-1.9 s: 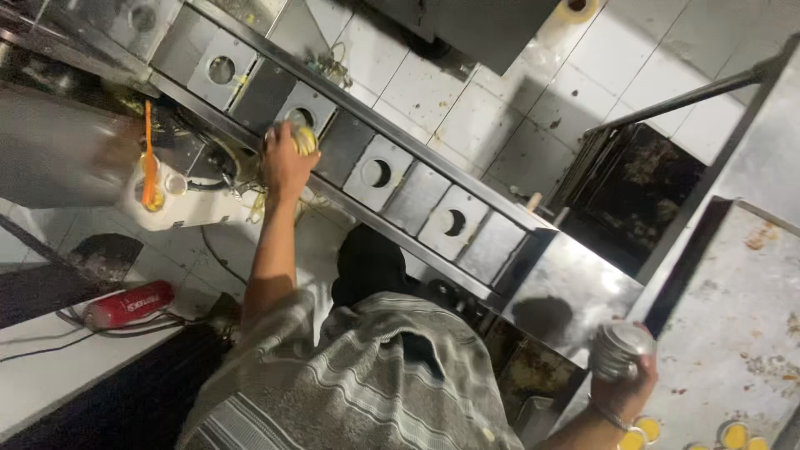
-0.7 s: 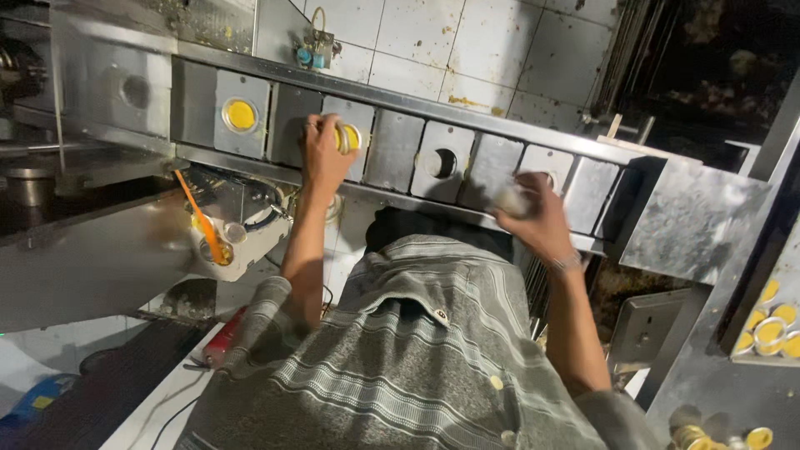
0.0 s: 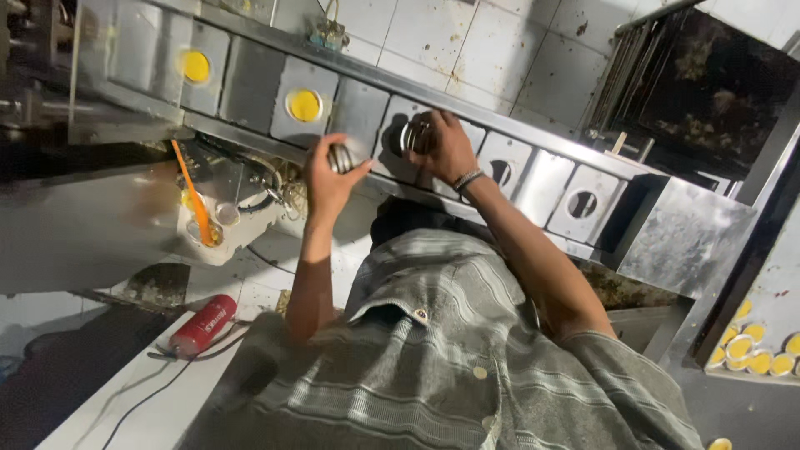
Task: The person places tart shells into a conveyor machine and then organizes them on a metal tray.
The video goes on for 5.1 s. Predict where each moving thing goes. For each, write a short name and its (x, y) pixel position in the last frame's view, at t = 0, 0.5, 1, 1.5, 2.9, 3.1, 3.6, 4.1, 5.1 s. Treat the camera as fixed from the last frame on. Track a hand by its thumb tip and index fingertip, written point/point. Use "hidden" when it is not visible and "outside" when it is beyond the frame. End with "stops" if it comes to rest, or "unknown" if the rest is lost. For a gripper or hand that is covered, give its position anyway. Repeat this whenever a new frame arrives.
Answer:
stack of foil tart shells: (339, 157) (341, 136) (301, 165) (334, 177) (364, 147) (422, 152) (404, 129) (366, 133) (477, 172)
stack of foil tart shells: (418, 136) (387, 127) (416, 148) (410, 133) (530, 196) (540, 232) (513, 168) (491, 168) (569, 212)
left hand: (373, 161)/(345, 139) (349, 153)/(338, 114) (277, 141)/(298, 135) (327, 157)/(333, 147) (388, 157)/(370, 126) (430, 172)/(434, 131) (407, 145)/(415, 125) (378, 147)/(364, 111) (467, 187)/(493, 161)
right hand: (408, 158)/(422, 119) (369, 149)/(384, 105) (411, 163)/(410, 141) (391, 160)/(414, 119) (547, 190)/(529, 169) (546, 213)/(541, 215) (510, 163)/(514, 145) (471, 175)/(498, 149) (541, 215)/(583, 203)

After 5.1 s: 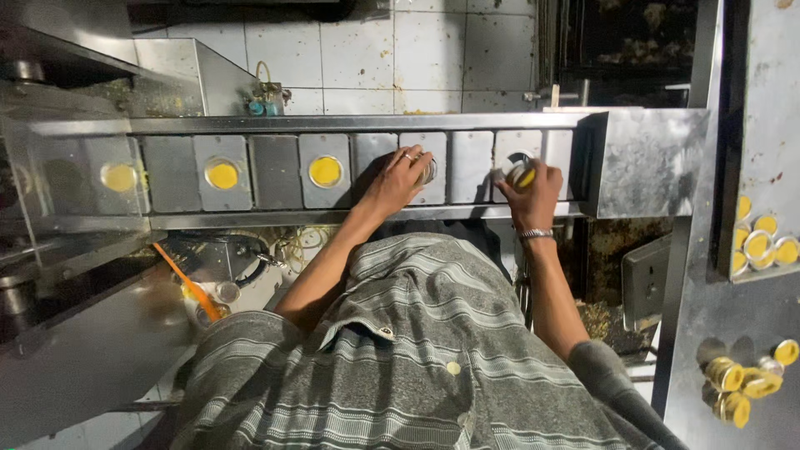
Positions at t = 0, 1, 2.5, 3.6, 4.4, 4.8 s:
stack of foil tart shells: (424, 169) (308, 164) (355, 166) (308, 171) (244, 177) (240, 227)
stack of foil tart shells: (521, 174) (511, 178) (482, 179) (497, 186) (354, 163) (322, 165)
left hand: (422, 185)/(433, 154) (283, 146)/(302, 141) (353, 146)/(359, 143) (337, 177)/(305, 156) (265, 187)/(229, 159) (268, 220)/(222, 210)
right hand: (498, 186)/(530, 161) (540, 156)/(505, 158) (498, 165)/(477, 152) (476, 192)/(490, 175) (361, 179)/(344, 153) (325, 172)/(311, 152)

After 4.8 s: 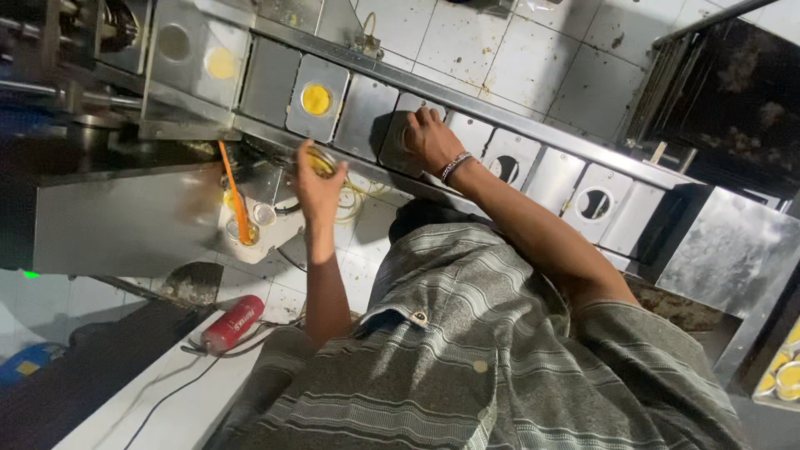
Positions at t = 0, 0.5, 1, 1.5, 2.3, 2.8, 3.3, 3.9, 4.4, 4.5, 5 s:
stack of foil tart shells: (320, 162) (423, 150) (430, 144) (387, 146) (423, 152) (445, 162) (432, 146) (388, 118) (391, 118) (392, 120) (439, 133)
stack of foil tart shells: (414, 135) (535, 180) (518, 177) (541, 187) (547, 201) (546, 204) (546, 208) (540, 207) (530, 214) (528, 213) (523, 210)
foil tart shell with yellow dough: hidden hidden (416, 144) (297, 95) (297, 95) (297, 95) (297, 95) (297, 95) hidden hidden hidden
left hand: (346, 166)/(312, 140) (436, 170)/(426, 126) (436, 164)/(434, 121) (408, 157)/(391, 116) (432, 168)/(432, 125) (458, 181)/(455, 146) (431, 143)/(434, 141) (384, 123)/(381, 124) (387, 126)/(386, 121) (387, 124)/(386, 122) (439, 140)/(441, 131)
right hand: (413, 143)/(410, 119) (514, 196)/(536, 158) (509, 194)/(525, 158) (521, 197)/(545, 167) (528, 214)/(553, 183) (527, 216)/(555, 190) (527, 217)/(547, 193) (522, 215)/(540, 191) (513, 223)/(525, 199) (511, 223)/(527, 197) (510, 201)/(516, 185)

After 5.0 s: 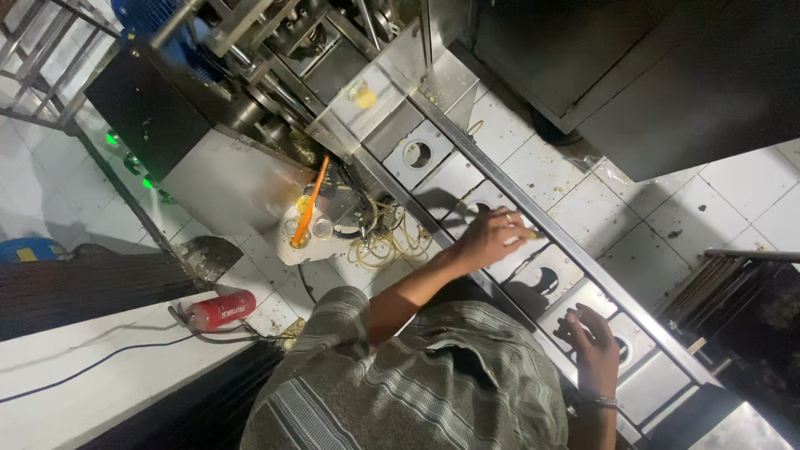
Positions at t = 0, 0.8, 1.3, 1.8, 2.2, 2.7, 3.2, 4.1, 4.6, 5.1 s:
stack of foil tart shells: (575, 330) (569, 303) (568, 300) (561, 299) (559, 298) (562, 296) (559, 295) (559, 298) (557, 302) (565, 303)
left hand: (525, 239)/(530, 233) (553, 293)/(567, 295) (556, 285)/(541, 287) (555, 288)/(541, 292) (555, 299)/(528, 291) (556, 300)/(544, 284) (551, 299)/(529, 285) (564, 299)/(560, 295) (554, 301)/(553, 298) (555, 312)/(550, 301)
right hand: (568, 316)/(575, 306) (578, 306)/(567, 298) (548, 327)/(567, 302) (543, 330)/(563, 303) (544, 327)/(557, 302) (566, 301)/(561, 301) (563, 301)/(559, 300) (563, 302)/(556, 304) (571, 301)/(560, 308) (581, 303)/(569, 305)

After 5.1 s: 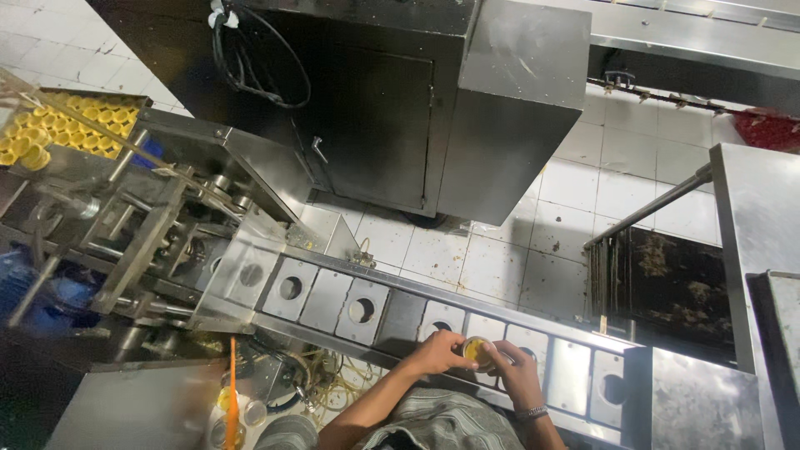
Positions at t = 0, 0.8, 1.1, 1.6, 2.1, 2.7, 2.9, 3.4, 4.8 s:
left hand: (476, 365)/(469, 358) (475, 353)/(476, 337) (470, 355)/(478, 336) (480, 352)/(482, 342) (477, 351)/(474, 348) (471, 339)/(473, 332) (471, 341)/(475, 334) (478, 361)/(478, 347) (475, 342)/(463, 343)

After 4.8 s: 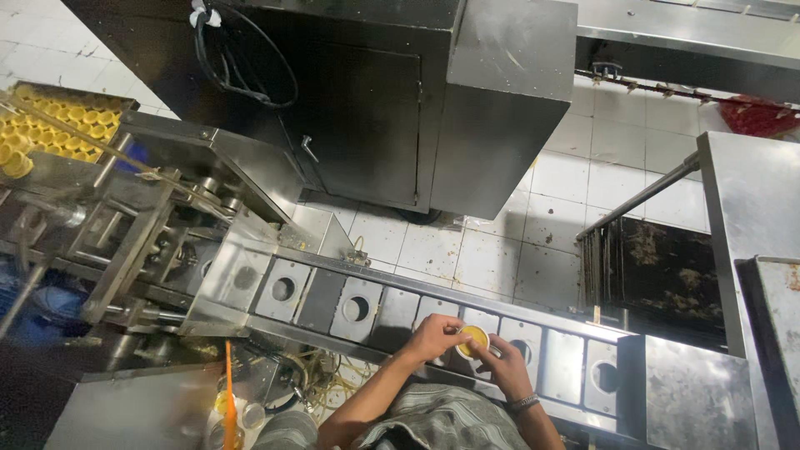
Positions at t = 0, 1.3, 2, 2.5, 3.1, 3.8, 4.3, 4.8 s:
stack of foil tart shells: (471, 341) (476, 343) (482, 353) hidden hidden hidden hidden hidden
foil tart shell with yellow dough: hidden hidden hidden (454, 347) (391, 313) (355, 296) (355, 296) hidden
foil tart shell with yellow dough: hidden hidden hidden (479, 355) (486, 347) (424, 319) (412, 325) (412, 325)
left hand: (470, 336)/(458, 337) (476, 357)/(480, 326) (481, 383)/(486, 334) (457, 377)/(459, 338) (398, 336)/(381, 306) (413, 337)/(400, 308) (412, 327)/(404, 302) (550, 326)/(555, 319)
right hand: (471, 344)/(469, 345) (478, 339)/(471, 344) (474, 346)/(474, 346) (477, 348)/(477, 354) (475, 353)/(483, 338) (439, 326)/(439, 310) (535, 381)/(547, 369) outside/(660, 447)

